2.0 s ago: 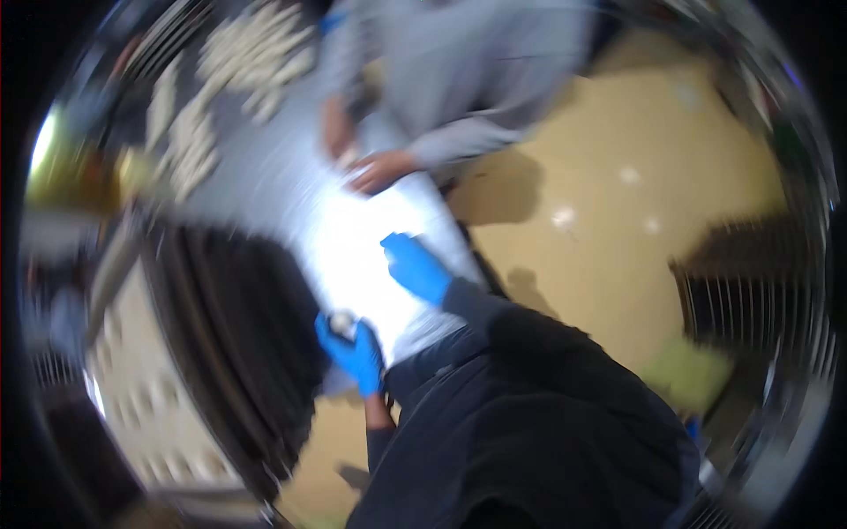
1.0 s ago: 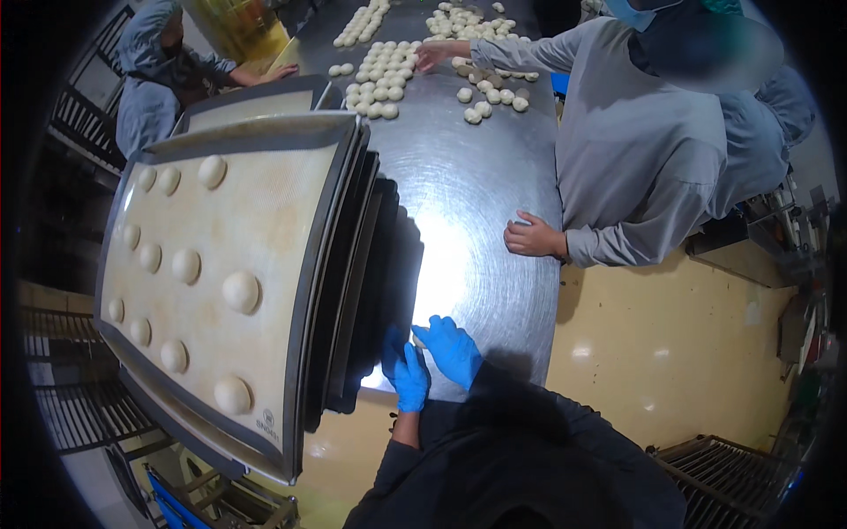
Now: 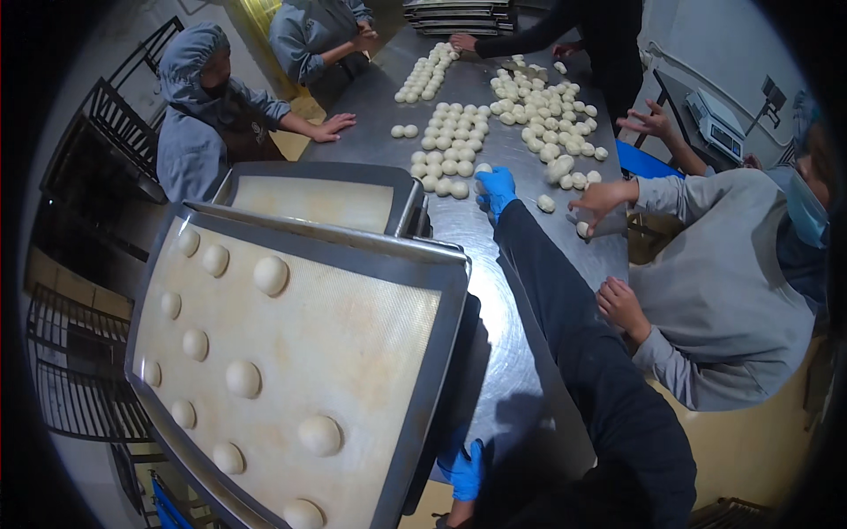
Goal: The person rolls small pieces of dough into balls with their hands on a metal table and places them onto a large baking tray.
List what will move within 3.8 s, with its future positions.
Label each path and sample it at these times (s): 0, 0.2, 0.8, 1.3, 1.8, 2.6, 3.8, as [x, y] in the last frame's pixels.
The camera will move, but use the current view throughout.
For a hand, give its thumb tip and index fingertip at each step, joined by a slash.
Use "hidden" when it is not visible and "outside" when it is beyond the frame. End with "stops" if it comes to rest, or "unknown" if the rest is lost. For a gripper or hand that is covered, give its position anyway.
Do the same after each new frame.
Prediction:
small white dough ball: hidden hidden hidden hidden hidden [526, 184] [528, 229]
left hand: [472, 440]/[464, 436] [478, 440]/[469, 433] [599, 474]/[594, 454] [616, 519]/[606, 510] [563, 503]/[566, 491] [496, 452]/[498, 450] [486, 405]/[489, 414]
right hand: [471, 175]/[481, 169] [494, 199]/[503, 190] [523, 346]/[527, 334] [505, 314]/[509, 312] [510, 198]/[517, 189] [517, 207]/[520, 187] [507, 265]/[518, 240]

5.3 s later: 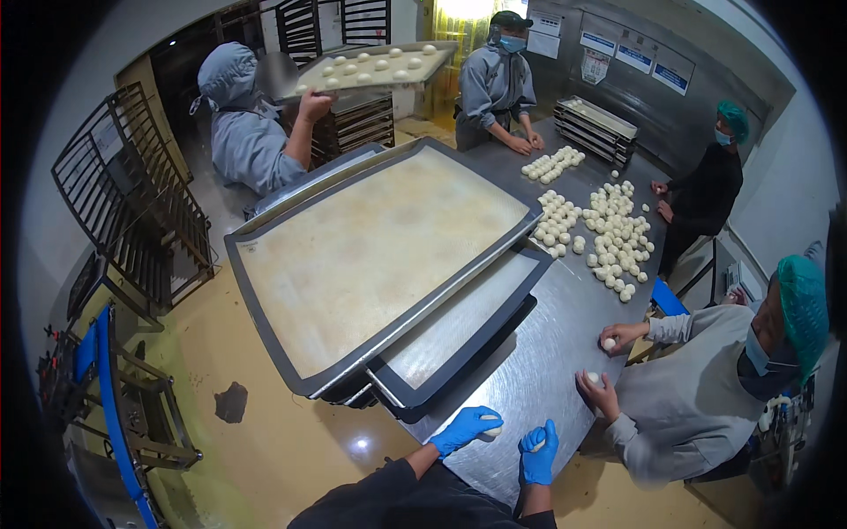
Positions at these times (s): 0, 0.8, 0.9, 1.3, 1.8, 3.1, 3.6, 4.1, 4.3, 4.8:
small white dough ball: [491, 426] [473, 439] [472, 428] [472, 451] [475, 440] [469, 440] [466, 424] [488, 402] [478, 445] [467, 423]
small white dough ball: [539, 444] [524, 458] [528, 449] [511, 460] [531, 466] [520, 460] [534, 452] [543, 429] [514, 461] [541, 453]
left hand: [498, 420]/[499, 419] [486, 442]/[483, 428] [487, 426]/[484, 415] [481, 448]/[483, 442] [481, 441]/[483, 435] [476, 439]/[478, 433] [477, 429]/[477, 425] [494, 413]/[489, 409] [491, 439]/[486, 437] [478, 428]/[477, 422]
right hand: [552, 423]/[540, 440] [515, 451]/[521, 446] [523, 441]/[528, 443] [509, 445]/[516, 450] [528, 451]/[531, 456] [515, 447]/[520, 449] [525, 439]/[529, 442] [534, 423]/[538, 427] [507, 444]/[515, 444] [532, 443]/[536, 447]

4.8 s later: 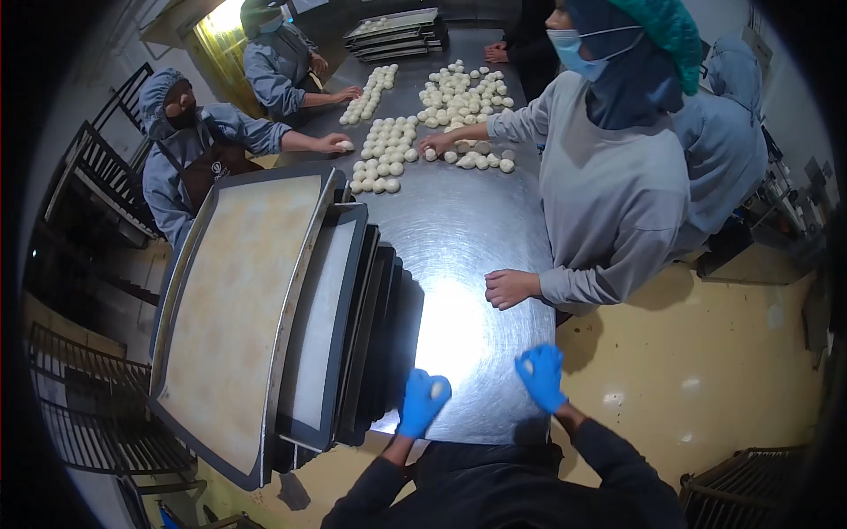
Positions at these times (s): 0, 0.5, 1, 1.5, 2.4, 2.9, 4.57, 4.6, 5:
small white dough ball: [437, 389] [448, 358] [465, 376] [459, 404] [444, 388] [443, 387] hidden hidden hidden
small white dough ball: [528, 366] [515, 344] [494, 374] [494, 396] [510, 370] [458, 392] hidden hidden hidden
small white dough ball: hidden hidden hidden hidden hidden hidden [474, 156] [476, 156] [468, 203]
left hand: [451, 385]/[445, 381] [459, 363]/[452, 362] [467, 375]/[462, 371] [464, 394]/[460, 390] [458, 391]/[435, 373] [438, 399]/[417, 385] [450, 424]/[440, 409] [450, 424]/[440, 409] [446, 417]/[440, 406]
right hand: [513, 363]/[520, 363] [505, 343]/[512, 346] [487, 369]/[492, 367] [483, 383]/[488, 384] [503, 382]/[515, 353] [458, 398]/[450, 371] [457, 165]/[455, 155] [457, 165]/[454, 157] [454, 170]/[452, 167]

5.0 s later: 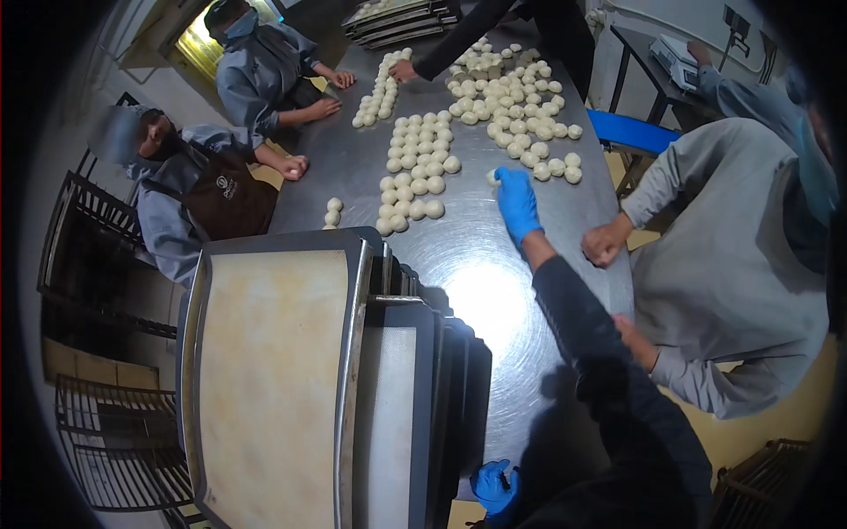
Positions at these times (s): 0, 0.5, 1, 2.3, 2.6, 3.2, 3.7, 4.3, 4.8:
small white dough ball: [494, 176] [518, 379] [507, 442] [530, 469] [538, 430] [535, 467] [515, 464] [541, 431] [524, 460]
small white dough ball: [531, 229] [527, 356] [593, 412] [569, 446] [563, 407] [577, 447] [595, 434] [567, 411] [578, 437]
left hand: [513, 471]/[508, 463] [519, 424]/[500, 404] [521, 436]/[507, 428] [536, 459]/[532, 456] [541, 432]/[533, 427] [544, 458]/[540, 453] [525, 458]/[524, 454] [542, 436]/[535, 432] [536, 453]/[532, 451]
right hand: [506, 183]/[503, 179] [532, 379]/[529, 370] [581, 410]/[595, 402] [558, 437]/[567, 438] [557, 406]/[564, 409] [563, 438]/[570, 436] [579, 430]/[584, 429] [557, 407]/[564, 408] [564, 427]/[572, 429]

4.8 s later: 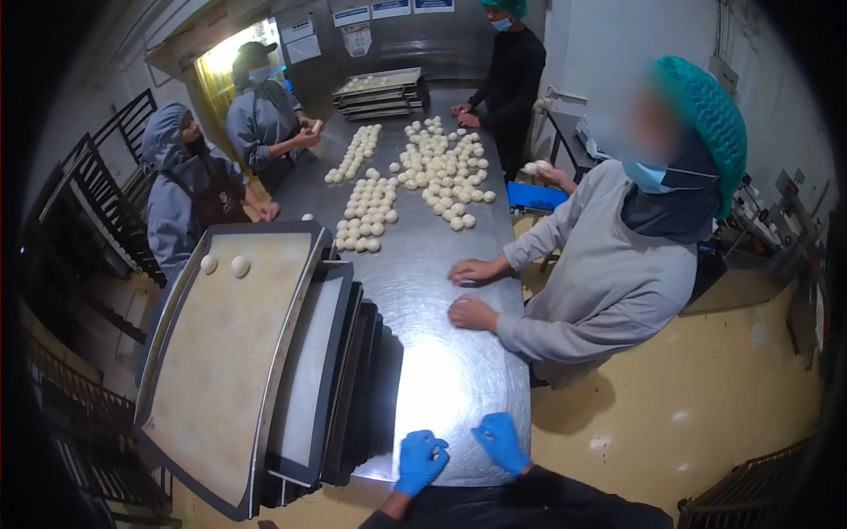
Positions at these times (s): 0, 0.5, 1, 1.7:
small white dough ball: [437, 452] [418, 438] [433, 416] [419, 434]
small white dough ball: [487, 434] [506, 409] [482, 404] [496, 407]
left hand: [447, 446]/[443, 444] [432, 435]/[426, 433] [443, 420]/[435, 416] [434, 433]/[425, 425]
right hand: [473, 424]/[480, 426] [486, 407]/[493, 410] [474, 402]/[482, 401] [483, 407]/[492, 404]

